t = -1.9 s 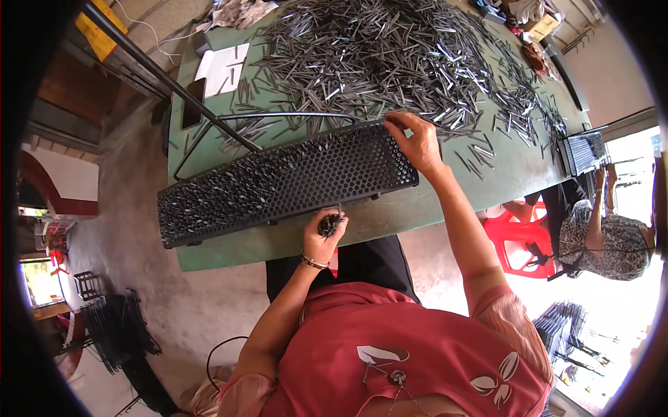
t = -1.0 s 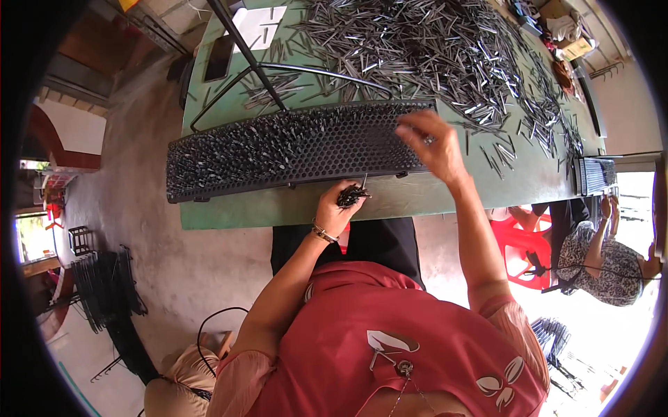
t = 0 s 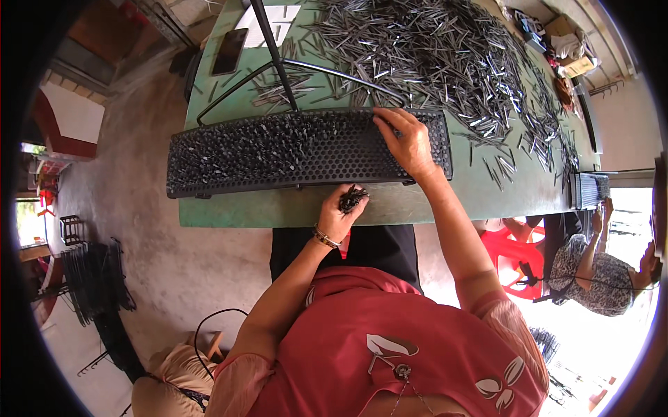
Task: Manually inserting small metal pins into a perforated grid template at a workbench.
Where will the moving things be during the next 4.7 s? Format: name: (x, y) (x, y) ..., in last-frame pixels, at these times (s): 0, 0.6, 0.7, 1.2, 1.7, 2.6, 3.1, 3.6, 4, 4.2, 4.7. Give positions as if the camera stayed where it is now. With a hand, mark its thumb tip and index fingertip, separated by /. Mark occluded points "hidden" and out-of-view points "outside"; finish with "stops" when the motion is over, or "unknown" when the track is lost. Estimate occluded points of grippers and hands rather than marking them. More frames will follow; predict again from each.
bundle of metal pins: (352, 199) (348, 199) (348, 198) (355, 201) (343, 194) (336, 183) (345, 192) stops
left hand: (364, 200)/(360, 193) (364, 198)/(357, 191) (365, 197)/(357, 191) (373, 207)/(369, 202) (364, 196)/(363, 190) (356, 186)/(357, 187) (362, 197)/(366, 196) (362, 204)/(367, 200) stops
right hand: (380, 121)/(379, 110) (362, 201)/(357, 183) (364, 193)/(360, 179) (373, 118)/(371, 107) (375, 117)/(371, 105) (365, 169)/(357, 161) (372, 116)/(368, 108) (371, 120)/(368, 112) (368, 125)/(364, 114) (366, 126)/(360, 114) (371, 126)/(367, 114)

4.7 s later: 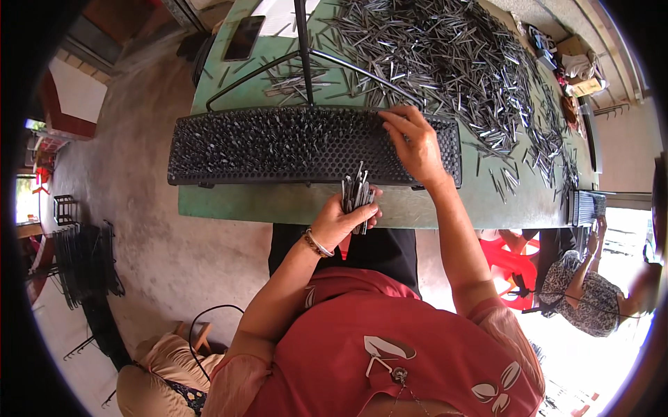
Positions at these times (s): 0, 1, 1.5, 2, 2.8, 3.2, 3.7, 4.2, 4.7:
right hand: (388, 128)/(385, 115) (371, 120)/(370, 110) (363, 132)/(364, 119) (384, 135)/(381, 133) (368, 124)/(369, 114) (370, 171)/(372, 167) (389, 127)/(391, 120) (382, 123)/(383, 114) (384, 125)/(386, 114)

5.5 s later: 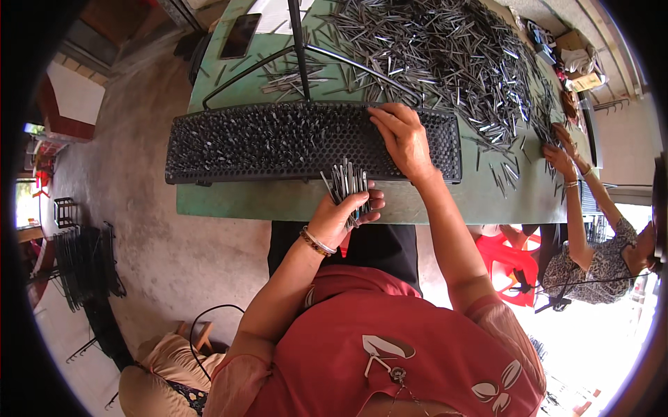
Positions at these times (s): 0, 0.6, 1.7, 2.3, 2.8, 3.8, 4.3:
bundle of metal pins: (348, 186) (346, 187) (340, 189) (341, 190) (334, 188) (342, 192) (344, 191)
right hand: (378, 122)/(374, 110) (377, 122)/(374, 111) (359, 118)/(356, 108) (341, 128)/(338, 115) (350, 128)/(355, 120) (363, 117)/(363, 107) (362, 124)/(359, 115)

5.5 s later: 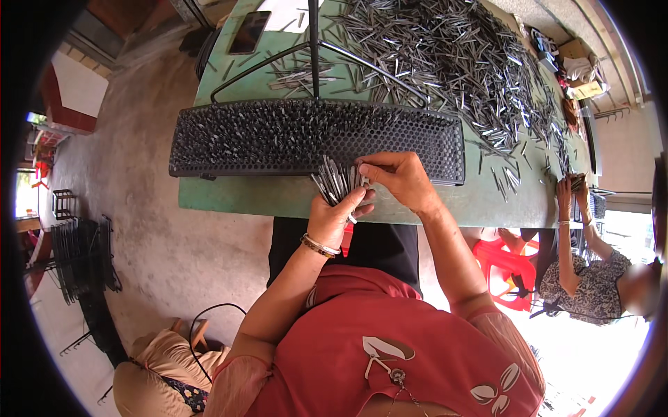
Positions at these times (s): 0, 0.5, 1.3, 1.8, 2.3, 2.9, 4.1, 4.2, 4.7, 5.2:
left hand: (358, 190)/(360, 179) (356, 188)/(357, 179) (354, 189)/(353, 183) (355, 191)/(353, 184) (357, 193)/(356, 187) (358, 194)/(357, 187) (363, 197)/(363, 195) stops
right hand: (363, 170)/(361, 164) (361, 170)/(359, 166) (356, 125)/(355, 116) (357, 128)/(356, 118) (356, 130)/(355, 120) (359, 134)/(357, 123) (351, 131)/(350, 122) (352, 130)/(351, 122) (356, 131)/(355, 123) (362, 131)/(362, 121)

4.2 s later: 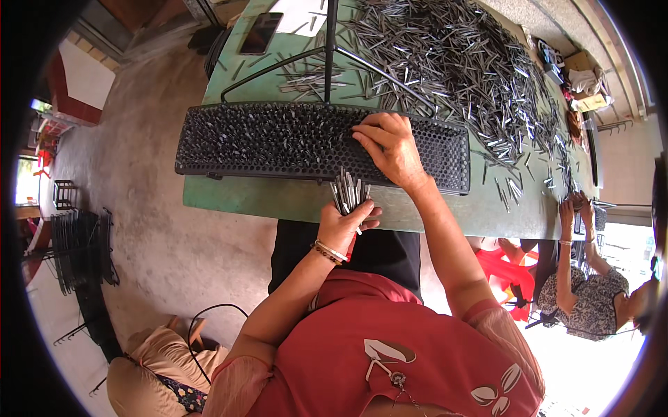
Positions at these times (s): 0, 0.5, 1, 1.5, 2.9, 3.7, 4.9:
left hand: (370, 204)/(369, 200) (372, 205)/(372, 201) (369, 201)/(371, 196) (362, 194)/(364, 187) (364, 201)/(366, 195) stops
right hand: (362, 137)/(361, 128) (365, 137)/(364, 129) (371, 137)/(372, 127) (364, 177)/(365, 174) (358, 140)/(357, 131) stops

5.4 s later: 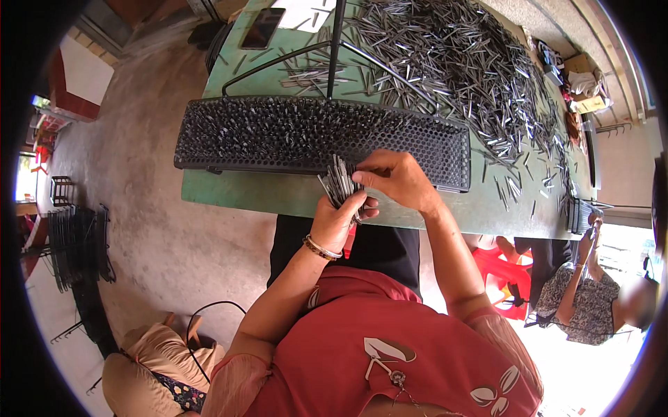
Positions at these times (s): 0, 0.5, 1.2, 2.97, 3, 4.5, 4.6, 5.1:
thin metal pin: hidden (374, 163) (370, 128) hidden hidden hidden hidden hidden
right hand: (361, 174)/(361, 169) (379, 152)/(377, 147) (376, 130)/(379, 121) (362, 128)/(365, 122) (361, 129)/(365, 123) (379, 139)/(378, 140) (382, 131)/(382, 129) (372, 136)/(376, 127)

